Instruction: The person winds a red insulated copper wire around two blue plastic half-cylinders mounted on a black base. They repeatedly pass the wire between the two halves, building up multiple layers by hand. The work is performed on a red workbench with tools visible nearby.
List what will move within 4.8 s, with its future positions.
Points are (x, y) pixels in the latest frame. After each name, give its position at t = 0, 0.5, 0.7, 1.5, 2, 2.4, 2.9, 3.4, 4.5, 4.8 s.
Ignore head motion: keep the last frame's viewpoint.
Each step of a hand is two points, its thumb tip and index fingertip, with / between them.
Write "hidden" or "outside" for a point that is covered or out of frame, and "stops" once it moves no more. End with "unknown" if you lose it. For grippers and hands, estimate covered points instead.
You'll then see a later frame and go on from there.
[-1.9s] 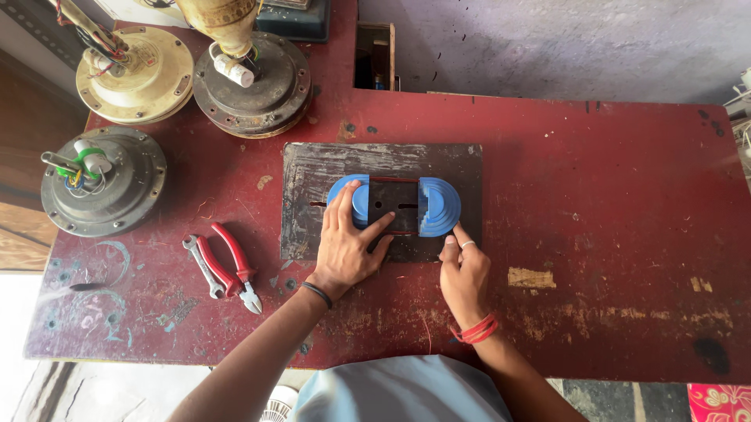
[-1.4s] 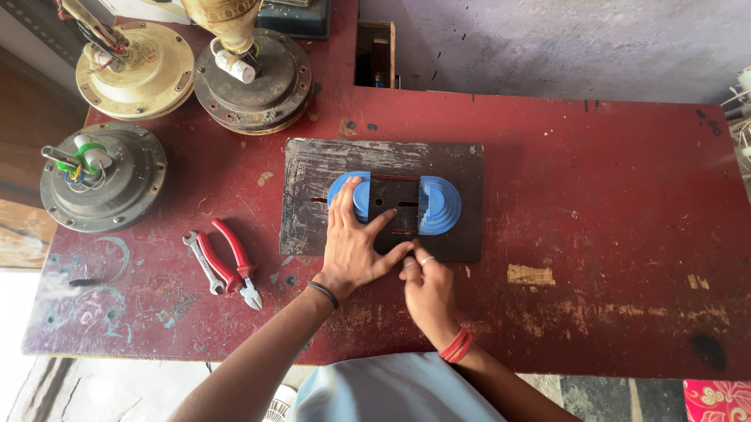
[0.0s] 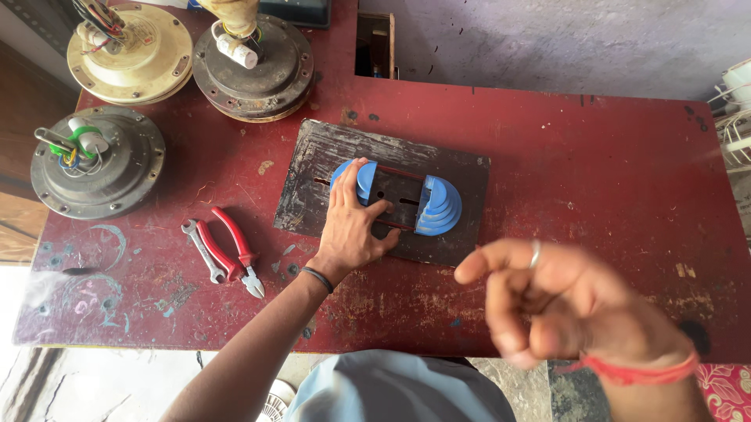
thin red insulated copper wire: (401, 229) (394, 214) (402, 215) (402, 173) (404, 238) (398, 229) (386, 169) (376, 220) (374, 226) (367, 226)
left hand: (395, 235)/(389, 210) (393, 241)/(394, 207) (388, 238)/(389, 218) (384, 233)/(389, 213) (370, 239)/(384, 200) (375, 230)/(374, 220) (352, 217)/(351, 218) (332, 205)/(325, 215) (323, 196)/(323, 198) (323, 194)/(323, 193)
right hand: (531, 325)/(466, 272) (396, 140)/(394, 151) (420, 143)/(413, 178) (399, 257)/(385, 236) (374, 218)/(385, 222) (364, 216)/(365, 220) (378, 224)/(365, 217) (403, 206)/(395, 173) (371, 146)/(363, 151) (357, 157)/(363, 172)

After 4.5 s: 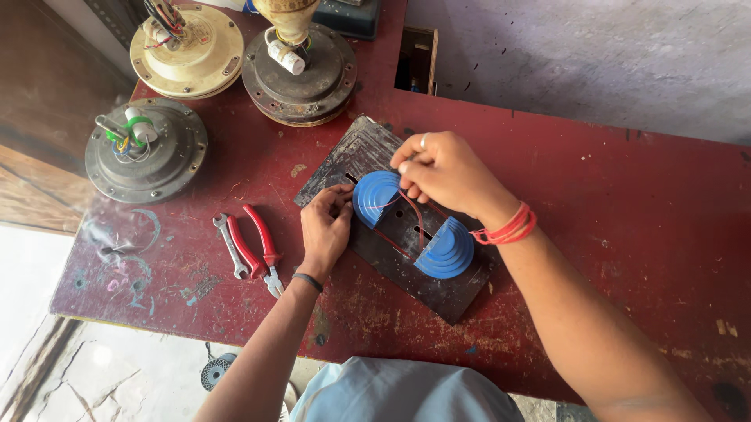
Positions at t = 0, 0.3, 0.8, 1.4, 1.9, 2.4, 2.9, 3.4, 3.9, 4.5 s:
black winding base with two blue half-cylinders: (406, 218) (405, 218) (406, 220) (405, 220) (407, 223) (402, 226) (407, 227) (419, 232) (409, 261) (403, 259)
thin red insulated copper wire: (395, 244) (390, 244) (392, 247) (390, 245) (388, 244) (382, 246) (389, 245) (395, 248) (433, 243) (430, 242)
left hand: (347, 204)/(347, 207) (347, 203)/(348, 202) (345, 203)/(348, 198) (350, 188)/(347, 192) (358, 178)/(347, 186) (373, 171)/(343, 177) (367, 181)/(366, 169) (406, 169)/(421, 157) (419, 209)/(416, 201) (424, 217)/(427, 214)
right hand: (401, 164)/(393, 167) (387, 174)/(391, 188) (390, 155)/(390, 169) (404, 141)/(420, 156) (414, 161)/(428, 170) (427, 177)/(447, 181) (445, 196)/(455, 207) (449, 199)/(458, 216) (441, 212)/(456, 223) (426, 215)/(433, 199)

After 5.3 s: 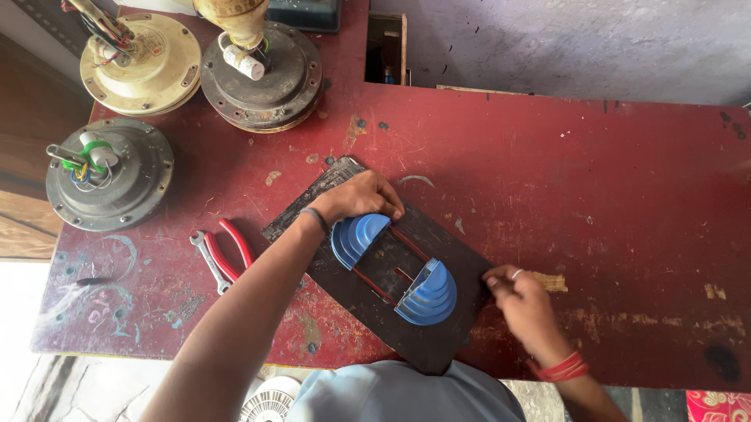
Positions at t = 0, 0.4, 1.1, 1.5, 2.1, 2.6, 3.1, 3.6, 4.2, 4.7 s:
black winding base with two blue half-cylinders: (381, 261) (385, 248) (380, 215) (385, 207) (390, 204) (391, 198) (388, 199) (390, 201) (396, 196) (395, 195)
thin red insulated copper wire: (407, 243) (375, 273) (399, 243) (405, 235) (409, 233) (408, 228) (404, 230) (364, 253) (364, 243) (405, 173)
left hand: (396, 214)/(402, 208) (350, 186)/(328, 145) (311, 171)/(308, 169) (319, 173)/(316, 169) (323, 174)/(320, 166) (322, 171)/(318, 165) (322, 172)/(316, 165) (319, 178)/(305, 164) (335, 195)/(287, 143) (343, 193)/(290, 143)
right hand: (495, 279)/(486, 278) (483, 246)/(482, 244) (481, 195)/(482, 194) (482, 197)/(481, 197) (451, 244)/(456, 228) (375, 249)/(399, 231) (330, 261)/(352, 259) (299, 172)/(317, 182) (308, 152)/(323, 186) (371, 224)/(368, 237)

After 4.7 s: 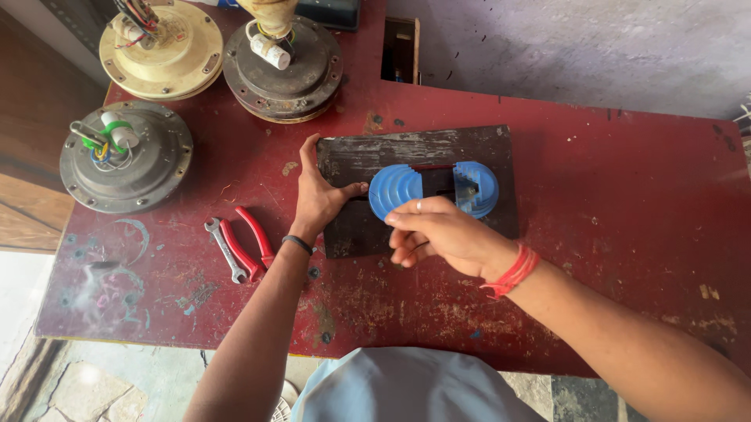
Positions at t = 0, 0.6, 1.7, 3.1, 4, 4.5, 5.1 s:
thin red insulated copper wire: (437, 168) (446, 215) (430, 221) stops
left hand: (367, 187)/(318, 135) (365, 184)/(318, 133) (362, 189)/(316, 136) (361, 187)/(315, 135) (361, 184)/(313, 133) (360, 184)/(308, 132) (352, 192)/(346, 175)
right hand: (401, 216)/(396, 229) (556, 185)/(514, 195) (378, 173)/(375, 170) (479, 155)/(485, 156) (451, 234)/(456, 227) (371, 243)/(376, 251) (363, 199)/(364, 187)

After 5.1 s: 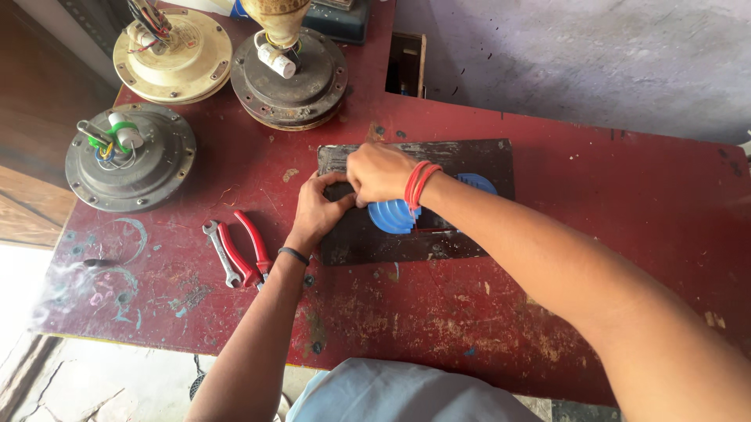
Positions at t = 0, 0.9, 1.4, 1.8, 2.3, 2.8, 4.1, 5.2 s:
thin red insulated copper wire: (429, 230) (436, 228) (451, 228) (443, 225) (438, 221) (400, 180) (437, 222) (435, 223)
left hand: (356, 199)/(351, 182) (367, 195)/(358, 187) (366, 191)/(363, 182) (365, 190)/(363, 183) (366, 190)/(363, 183) (358, 190)/(356, 183) (369, 189)/(347, 197) (367, 184)/(348, 195)
right hand: (367, 206)/(368, 194) (354, 184)/(361, 167) (527, 265)/(502, 272) outside/(732, 166) (697, 177)/(704, 171) (413, 223)/(405, 216) (412, 154)/(410, 156) (490, 216)/(492, 222)

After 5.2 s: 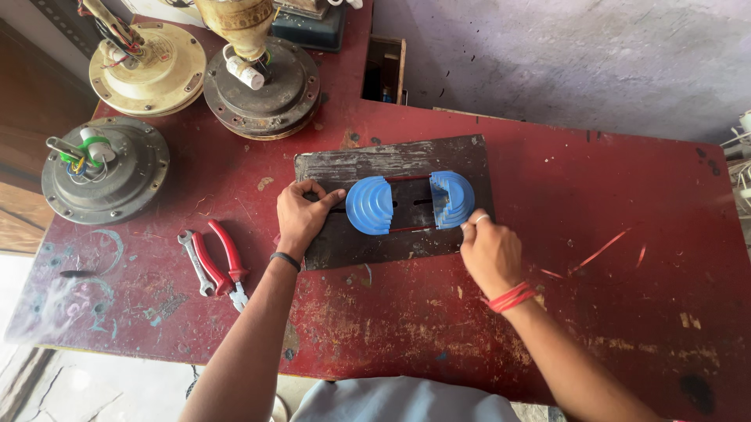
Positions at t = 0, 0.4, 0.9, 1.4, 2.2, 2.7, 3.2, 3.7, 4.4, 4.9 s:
thin red insulated copper wire: (413, 230) (412, 230) (412, 230) (409, 181) (369, 242) (360, 240) (364, 240) (401, 243) (424, 226) (413, 230)
left hand: (342, 193)/(324, 204) (343, 193)/(325, 205) (343, 198)/(322, 203) (335, 216)/(328, 189) (347, 214)/(336, 203) (350, 214)/(343, 205) stops
right hand: (467, 221)/(470, 227) (406, 252)/(411, 260) (345, 256)/(351, 258) (344, 213)/(343, 207) (343, 200)/(344, 209) (384, 225)/(364, 217) (375, 226)/(370, 227) (375, 218)/(373, 217) (348, 241)/(365, 235) (432, 242)/(440, 263)

